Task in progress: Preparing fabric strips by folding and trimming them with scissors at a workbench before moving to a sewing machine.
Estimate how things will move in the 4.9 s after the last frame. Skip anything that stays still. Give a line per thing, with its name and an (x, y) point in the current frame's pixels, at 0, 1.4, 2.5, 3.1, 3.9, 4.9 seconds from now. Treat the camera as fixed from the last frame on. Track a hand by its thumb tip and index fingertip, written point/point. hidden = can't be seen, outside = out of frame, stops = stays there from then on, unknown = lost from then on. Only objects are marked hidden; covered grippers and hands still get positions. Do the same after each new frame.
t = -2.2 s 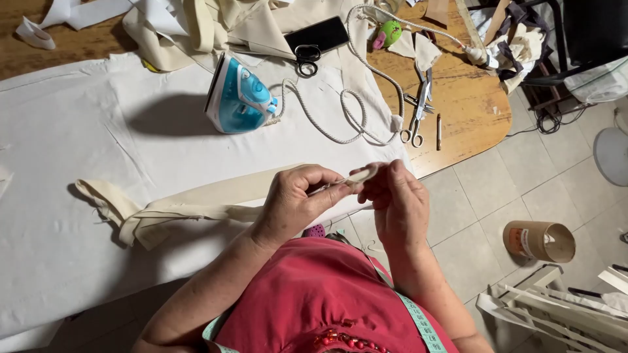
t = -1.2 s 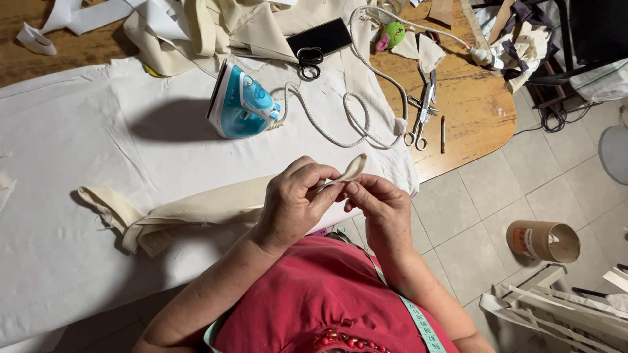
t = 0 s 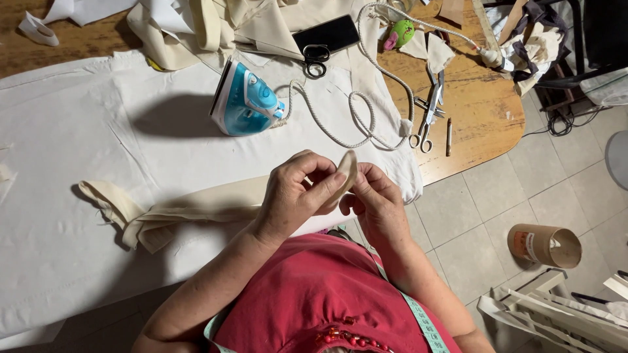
wide cream fabric strip: (211, 203) (212, 201) (210, 202) (207, 203) (203, 201) (194, 208)
left hand: (343, 174)/(336, 174) (332, 164)/(341, 166) (340, 183)/(340, 183) (337, 185)/(337, 182) (340, 203)/(331, 170) (312, 168)/(305, 169)
right hand: (357, 173)/(347, 176) (337, 179)/(349, 161) (368, 162)/(354, 168) (406, 145)/(401, 151) (348, 171)/(358, 164) (317, 176)/(319, 167)

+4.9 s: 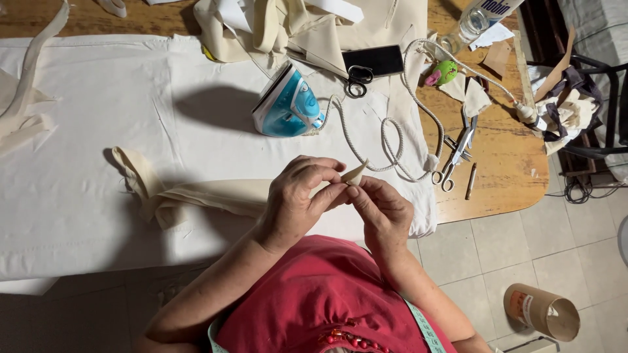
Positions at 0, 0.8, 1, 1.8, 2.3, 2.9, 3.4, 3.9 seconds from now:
wide cream fabric strip: (224, 195) (196, 207) (189, 212) (192, 206) stops
left hand: (346, 181)/(339, 181) (323, 192)/(324, 189) (313, 203)/(312, 197) (301, 200)/(303, 203) (307, 198)/(311, 198) (301, 187)/(302, 183) (290, 184)/(296, 174) (301, 188)/(300, 188)
right hand: (346, 190)/(349, 182) (335, 182)/(342, 183) (322, 181)/(325, 187) (322, 178)/(321, 178) (328, 175)/(329, 184) (317, 186)/(316, 184) (323, 179)/(320, 182) (322, 186)/(317, 191)

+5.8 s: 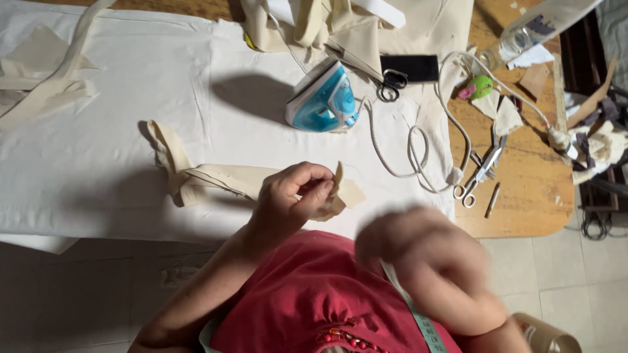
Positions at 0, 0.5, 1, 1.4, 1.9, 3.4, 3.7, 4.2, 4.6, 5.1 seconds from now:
wide cream fabric strip: (231, 180) (234, 174) (248, 175) (250, 182) (255, 186) stops
long narrow cream fabric strip: (312, 22) (312, 22) (312, 22) (312, 22) outside outside outside outside outside outside
left hand: (329, 186)/(331, 181) (324, 185)/(325, 182) (340, 184)/(343, 181) (350, 188)/(353, 178) (250, 156)/(255, 149) outside outside (195, 104)/(208, 114) (175, 109)/(181, 85) (165, 151)/(182, 97)

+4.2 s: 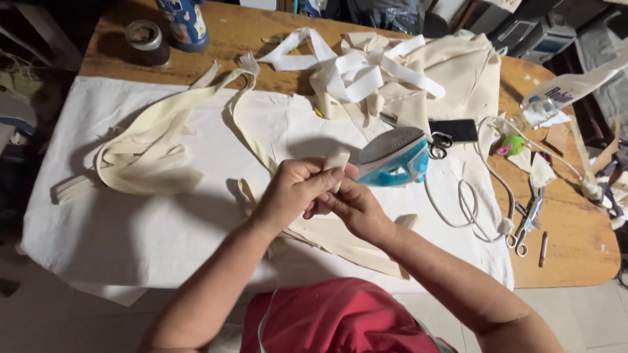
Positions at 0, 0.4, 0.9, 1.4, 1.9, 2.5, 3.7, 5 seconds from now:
wide cream fabric strip: (329, 238) (329, 238) (329, 238) (329, 238) (329, 238) (333, 233) (367, 232) (366, 233)
long narrow cream fabric strip: (235, 76) (240, 76) (242, 79) (266, 73) (284, 80) (273, 116) stops
left hand: (347, 169)/(346, 176) (330, 173)/(336, 155) (338, 208)/(347, 165) (329, 185)/(332, 183) (350, 206)/(348, 207) (352, 153)/(351, 152) (497, 264)/(487, 244) (489, 222)/(484, 222)
right hand: (313, 196)/(306, 195) (341, 195)/(345, 171) (345, 201)/(342, 193) (354, 201)/(351, 197) (383, 232)/(385, 222) (426, 222)/(424, 230) (486, 244)/(492, 248) (516, 180)/(520, 175)

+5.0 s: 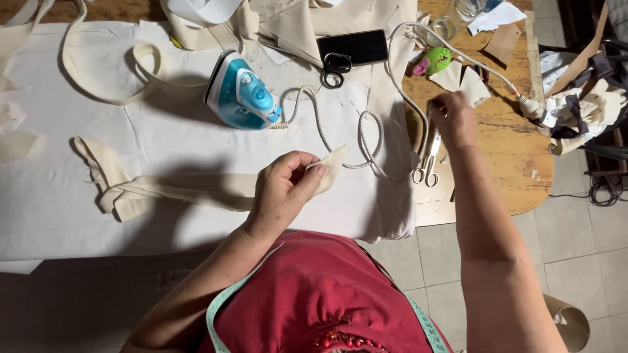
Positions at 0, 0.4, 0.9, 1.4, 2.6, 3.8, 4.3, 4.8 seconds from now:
wide cream fabric strip: (201, 189) (198, 187) (190, 191) (181, 194) (183, 195) stops
small metal thread snips: hidden (418, 150) (341, 176) (324, 200) (320, 204) (319, 204) (318, 196) (314, 192)
left hand: (319, 168)/(319, 168) (321, 167)/(319, 164) (313, 175)/(316, 176) (298, 185)/(300, 183) (302, 192)/(305, 193) (304, 198)/(305, 201) (300, 199)/(308, 198) (299, 192)/(299, 194)
right hand: (432, 106)/(435, 99) (416, 153)/(420, 141) (347, 182)/(348, 185) (320, 201)/(315, 198) (314, 205)/(310, 202) (314, 205)/(310, 208) (321, 197)/(314, 201) (314, 193)/(311, 197)

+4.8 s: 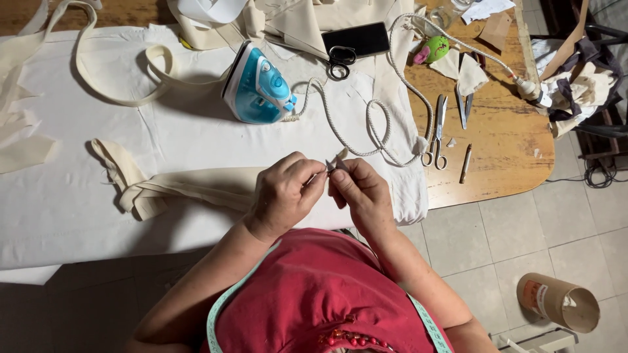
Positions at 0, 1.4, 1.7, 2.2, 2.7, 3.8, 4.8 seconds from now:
wide cream fabric strip: (208, 185) (196, 183) (195, 184) (197, 185) (176, 188) (194, 190) (200, 190)
small metal thread snips: (337, 169) (378, 157) (363, 162) (389, 161) (434, 133) (322, 185) (327, 184)
left hand: (323, 169)/(323, 171) (305, 164)/(304, 165) (308, 167)/(308, 169) (315, 173)/(315, 174) (270, 161)/(273, 163) (309, 176)/(314, 179) (317, 186)/(326, 190)
right hand: (336, 171)/(332, 176) (349, 165)/(357, 135) (341, 171)/(346, 171) (385, 164)/(381, 174) (421, 140)/(428, 139) (320, 187)/(321, 209) (325, 180)/(332, 207)

